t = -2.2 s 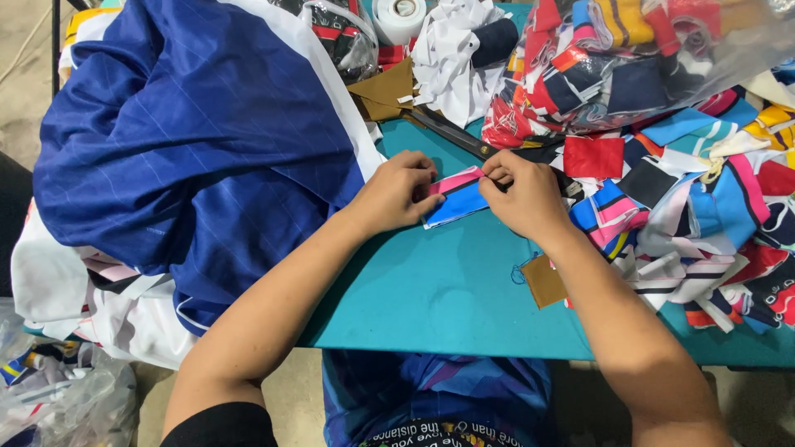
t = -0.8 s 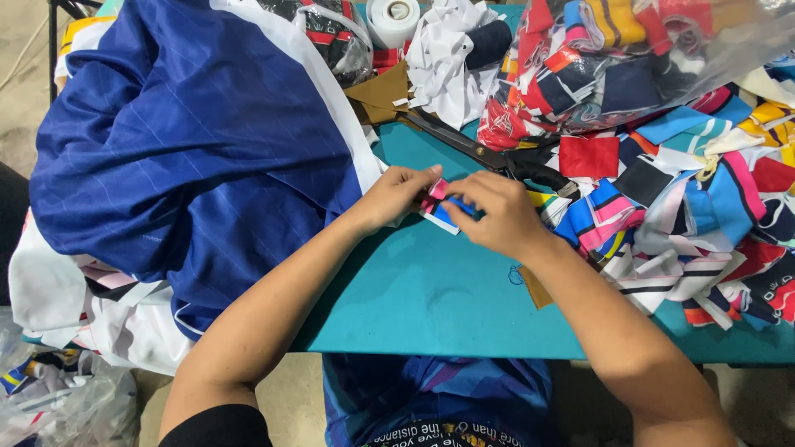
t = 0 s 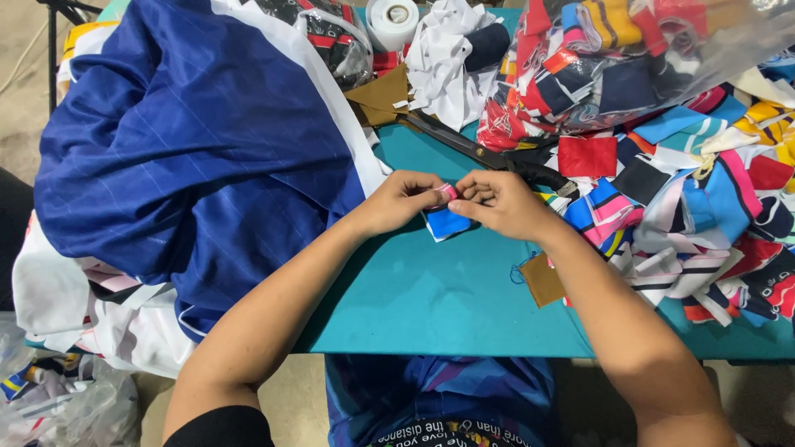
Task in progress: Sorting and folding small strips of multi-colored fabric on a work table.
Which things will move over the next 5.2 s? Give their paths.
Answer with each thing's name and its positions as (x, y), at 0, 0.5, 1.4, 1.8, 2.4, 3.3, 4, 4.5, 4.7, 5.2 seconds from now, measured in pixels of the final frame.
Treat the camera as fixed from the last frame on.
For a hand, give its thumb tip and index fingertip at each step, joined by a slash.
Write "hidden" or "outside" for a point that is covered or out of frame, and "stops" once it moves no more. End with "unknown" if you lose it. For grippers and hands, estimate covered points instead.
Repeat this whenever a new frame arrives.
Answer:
pink and blue fabric strip: (447, 214) (449, 204) (446, 189) (442, 187) (445, 188) (445, 192) (792, 95) hidden hidden hidden
clear plastic bag of folded fabric: (631, 65) (631, 65) (631, 65) (631, 65) (631, 65) (631, 65) (615, 91) (667, 72) (665, 61) (634, 85)
left hand: (444, 195)/(452, 207) (447, 199)/(450, 193) (438, 200)/(437, 185) (433, 189)/(435, 179) (433, 190)/(432, 156) (442, 199)/(444, 156) (651, 40)/(625, 44) (646, 66)/(659, 64) (666, 72)/outside (492, 279)/(497, 282)
right hand: (453, 205)/(456, 195) (456, 192)/(463, 203) (458, 189)/(455, 182) (454, 194)/(455, 178) (448, 196)/(448, 181) (448, 207)/(450, 183) outside/(737, 95) unknown

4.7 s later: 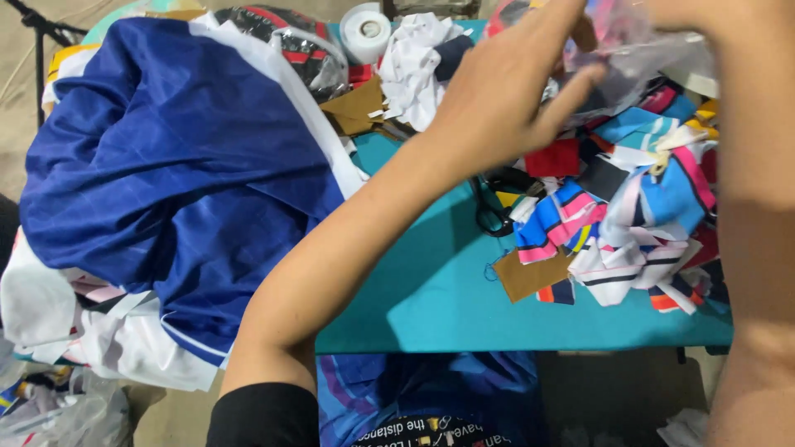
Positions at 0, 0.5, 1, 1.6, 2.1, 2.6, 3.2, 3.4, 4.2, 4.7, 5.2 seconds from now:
black and white fabric strip: (602, 178) (602, 178) (602, 178) (602, 178) (602, 178) (602, 178) (602, 178) (602, 178) (602, 178) (602, 178) (586, 195)
clear plastic bag of folded fabric: (609, 60) (579, 81) stops
light blue, pink and white fabric bundle: (667, 192) (667, 192) (667, 192) (667, 192) (670, 186) (659, 199) (659, 199) (659, 199) (659, 199) (659, 199) (652, 198)
left hand: (599, 68)/outside (464, 270)/(469, 273) (553, 392)/(579, 380) (600, 336)/(596, 326) (666, 351)/(641, 337) (558, 292)/(541, 286) (582, 320)/(589, 266) (585, 326)/(586, 252) (622, 310)/(641, 316) (577, 234)/(585, 230) (573, 198)/(591, 182)

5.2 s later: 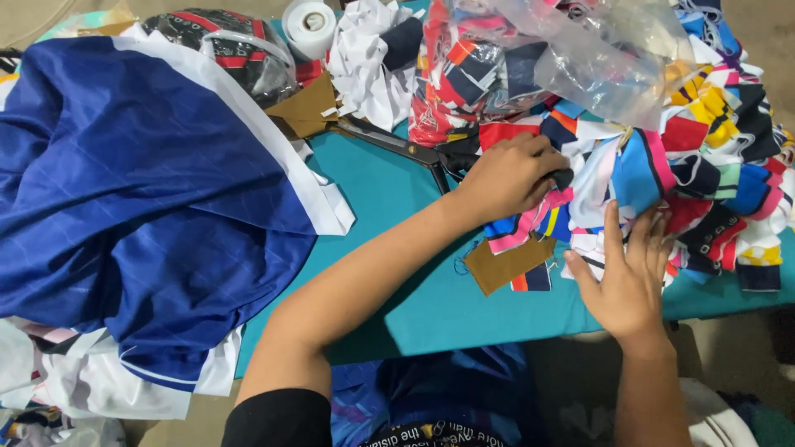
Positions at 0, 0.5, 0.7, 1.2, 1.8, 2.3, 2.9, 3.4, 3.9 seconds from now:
black and white fabric strip: (562, 176) (456, 154) (386, 153) (372, 209) (393, 188) (407, 187) (418, 208) (401, 204) (381, 214)
light blue, pink and white fabric bundle: (629, 174) (612, 168) (608, 158) (609, 170) stops
left hand: (550, 180)/(567, 162) (442, 143)/(452, 146) (379, 132)/(374, 132) (367, 165)/(374, 156) (389, 193)/(398, 155) (399, 211)/(393, 161) (396, 178)/(416, 102) (358, 181)/(374, 142) (338, 179)/(373, 142)
right hand: (569, 256)/(613, 202) (546, 227)/(589, 166) (561, 226)/(562, 165) (480, 245)/(469, 223) (415, 189)/(406, 183) (459, 159)/(435, 143) (419, 189)/(400, 174) (422, 185)/(402, 153) (409, 225)/(390, 205)

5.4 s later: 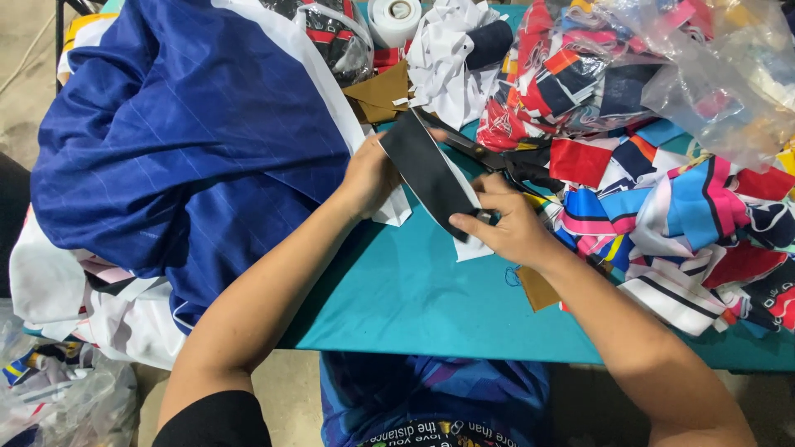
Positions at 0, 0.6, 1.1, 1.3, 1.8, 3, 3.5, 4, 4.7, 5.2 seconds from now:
black and white fabric strip: (432, 176) (445, 188) (474, 226) (479, 230) (471, 218) (467, 171) (452, 185) (456, 191) (468, 181) (504, 209)
left hand: (408, 120)/(438, 138) (395, 144)/(383, 88) (459, 199)/(461, 200) (460, 200)/(458, 202) (445, 177)/(449, 175) (448, 179)/(456, 172) (455, 177)/(460, 176) (453, 185)/(447, 182) (433, 186)/(426, 182) (422, 216)/(410, 218)
right hand: (452, 220)/(453, 212) (476, 197)/(473, 210) (482, 207)/(473, 213) (513, 213)/(513, 177) (491, 179)/(484, 184) (492, 165)/(491, 155) (469, 184)/(467, 173) (466, 194)/(461, 182) (541, 164)/(535, 130) (610, 207)/(606, 200)

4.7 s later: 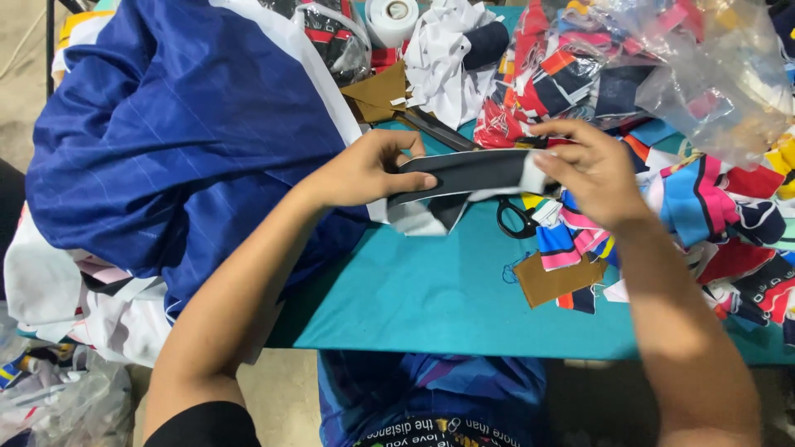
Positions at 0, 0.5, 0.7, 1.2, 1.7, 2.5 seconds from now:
black and white fabric strip: (467, 178) (503, 205) (496, 203) (466, 178) (467, 179) (476, 171)
left hand: (433, 182)/(426, 178) (422, 212)/(410, 214) (421, 200)/(388, 199) (404, 166)/(378, 168) (400, 174)/(396, 169) (398, 165)/(394, 164)
right hand: (539, 161)/(534, 127) (606, 204)/(602, 196) (596, 195)/(594, 188) (557, 169)/(556, 168) (554, 179)/(551, 144) (564, 174)/(567, 155)

